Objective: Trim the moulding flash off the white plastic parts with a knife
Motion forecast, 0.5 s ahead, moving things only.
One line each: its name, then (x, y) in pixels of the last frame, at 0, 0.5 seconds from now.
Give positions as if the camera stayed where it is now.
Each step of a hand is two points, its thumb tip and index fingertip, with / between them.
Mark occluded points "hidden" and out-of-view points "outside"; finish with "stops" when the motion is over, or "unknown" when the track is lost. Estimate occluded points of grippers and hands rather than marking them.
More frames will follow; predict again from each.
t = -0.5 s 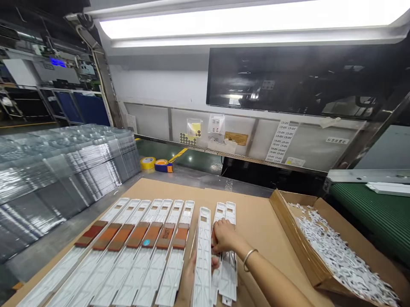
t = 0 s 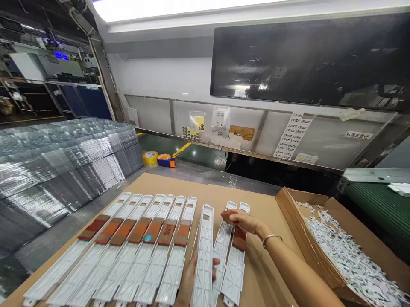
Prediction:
long white ribbed plastic part: (204, 258) (209, 272)
orange taped block: (229, 217) (210, 281)
left hand: (202, 250)/(217, 263) (203, 271)/(210, 259)
right hand: (223, 225)/(221, 219) (217, 305)/(206, 252)

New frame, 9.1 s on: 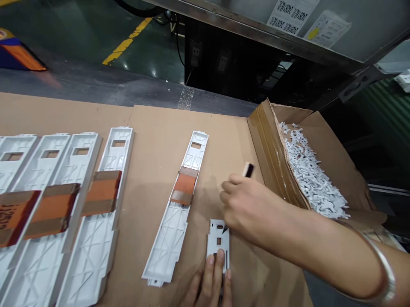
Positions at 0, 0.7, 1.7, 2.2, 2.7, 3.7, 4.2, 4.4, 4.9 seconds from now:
utility knife: (238, 196) (393, 288) (251, 262) (250, 258) (253, 264) (247, 258) (236, 251) (235, 250) (235, 247)
white plastic part with many cutouts: hidden outside (221, 275) (221, 274) (223, 275) (217, 283) (216, 277) stops
right hand: (232, 213)/(240, 222) (383, 299)/(362, 268) (256, 267)/(251, 263) (253, 262)/(253, 264) (257, 270)/(259, 274) (254, 263)/(253, 264) (242, 254)/(244, 256) (241, 253)/(243, 256) (241, 247)/(244, 253)

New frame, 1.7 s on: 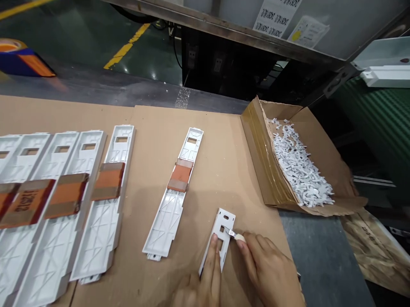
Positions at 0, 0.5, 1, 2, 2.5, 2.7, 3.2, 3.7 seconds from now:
utility knife: (240, 238) (240, 237) (242, 242) (236, 235) (227, 230) (226, 229) (226, 227) (243, 203)
left hand: (206, 276)/(217, 249) (205, 269)/(216, 250) (212, 273)/(218, 250) (206, 258)/(210, 240) (207, 260)/(211, 237) (206, 261)/(211, 237) stops
right hand: (244, 243)/(242, 242) (243, 240)/(244, 244) (246, 246)/(249, 251) (242, 239)/(243, 242) (231, 231)/(235, 236) (231, 230)/(234, 235) (231, 225)/(235, 233) (229, 211)/(234, 212)

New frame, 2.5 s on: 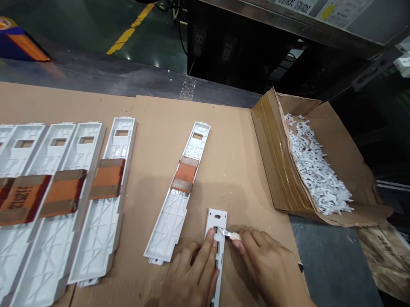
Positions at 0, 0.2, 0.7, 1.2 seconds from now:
utility knife: (234, 236) (234, 236) (234, 233) (252, 208)
right hand: (240, 239)/(242, 243) (239, 238)/(241, 242) (240, 233)/(242, 239) (236, 215)/(241, 217)

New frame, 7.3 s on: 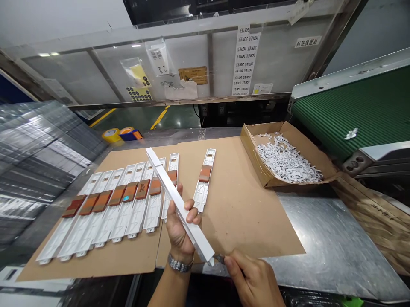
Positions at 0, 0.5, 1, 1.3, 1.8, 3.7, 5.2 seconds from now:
utility knife: (221, 258) (220, 272) (239, 245) (235, 243) (235, 241) (255, 259) (223, 267)
long white plastic part with square hole: (180, 206) (179, 201) (170, 202) (165, 204) (163, 203) hidden (193, 202)
left hand: (174, 201)/(179, 188) (177, 199)/(182, 188) (194, 208)/(168, 193) (193, 213)/(166, 197) (194, 212)/(166, 197) unknown
right hand: (226, 257)/(234, 277) (224, 269)/(233, 291) (243, 256)/(240, 234) (239, 253)/(237, 233) (240, 252)/(237, 234) (246, 267)/(234, 238) (223, 270)/(228, 293)

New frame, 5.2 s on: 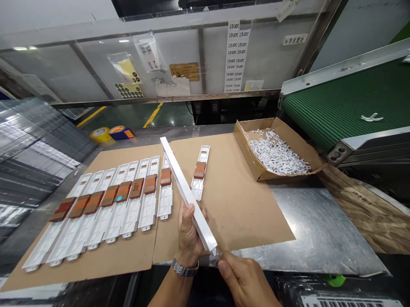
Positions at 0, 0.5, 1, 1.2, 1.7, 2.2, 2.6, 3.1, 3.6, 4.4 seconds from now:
utility knife: (219, 257) (232, 246) (231, 235) (231, 235) (231, 234) (255, 227) (265, 217) (241, 189) (234, 190) (232, 190)
long white plastic part with square hole: (188, 196) (184, 198) (168, 200) (168, 199) (167, 198) (191, 205) (227, 225) (225, 207) (225, 205) hidden
left hand: (196, 203)/(194, 199) (192, 201)/(184, 190) (197, 207)/(178, 199) (198, 208)/(176, 197) (198, 207)/(175, 196) (204, 216)/(192, 197) (224, 243)/(220, 226) (228, 219)/(228, 200) (224, 211)/(227, 204) unknown
right hand: (219, 259)/(224, 280) (237, 255)/(226, 236) (234, 249)/(230, 232) (233, 246)/(231, 230) (234, 246)/(231, 230) (253, 236)/(250, 222) (264, 224)/(259, 209) (244, 192)/(241, 188) (237, 188)/(240, 193) (234, 186)/(240, 195)

